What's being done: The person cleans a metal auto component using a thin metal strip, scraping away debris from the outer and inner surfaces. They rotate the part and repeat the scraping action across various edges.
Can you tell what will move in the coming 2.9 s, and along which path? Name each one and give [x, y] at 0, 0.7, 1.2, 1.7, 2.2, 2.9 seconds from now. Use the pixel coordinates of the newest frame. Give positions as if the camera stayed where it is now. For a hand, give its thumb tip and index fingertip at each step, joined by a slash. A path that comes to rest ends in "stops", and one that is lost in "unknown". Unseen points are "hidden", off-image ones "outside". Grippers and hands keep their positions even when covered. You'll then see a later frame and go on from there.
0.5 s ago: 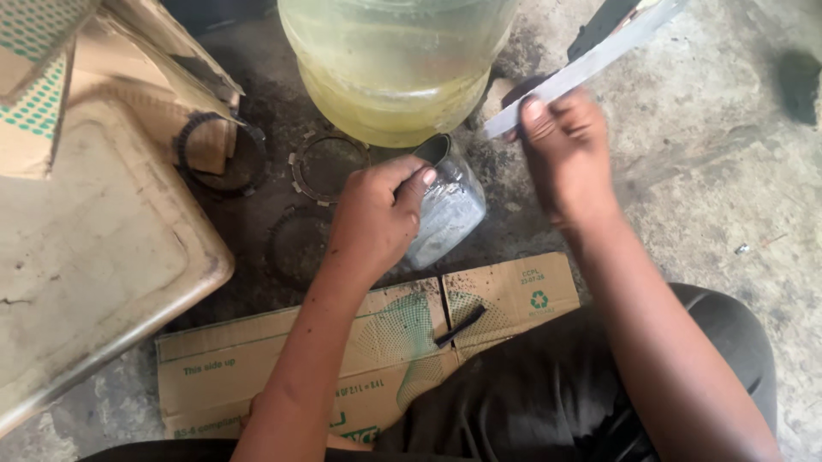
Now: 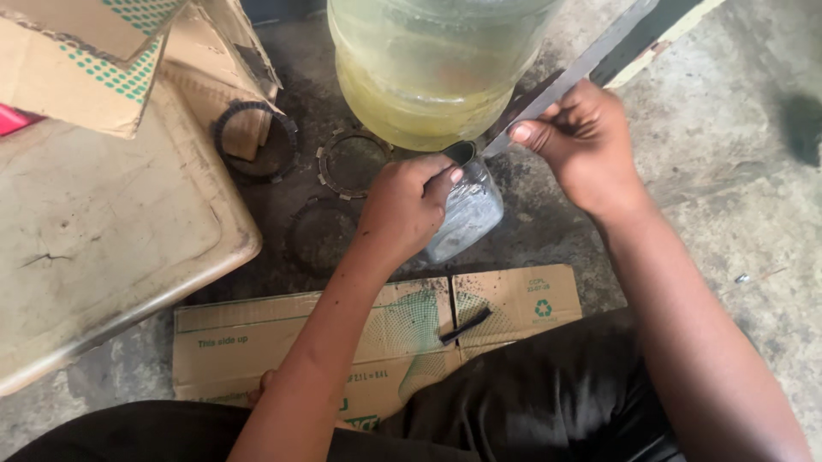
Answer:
thin metal strip: [574, 72] [595, 29] [598, 55] [565, 43] [531, 36] hidden
right hand: [516, 130]/[528, 124] [532, 97]/[534, 101] [539, 115]/[552, 94] [537, 68]/[512, 68] [536, 51]/[517, 105] [613, 34]/[581, 90]

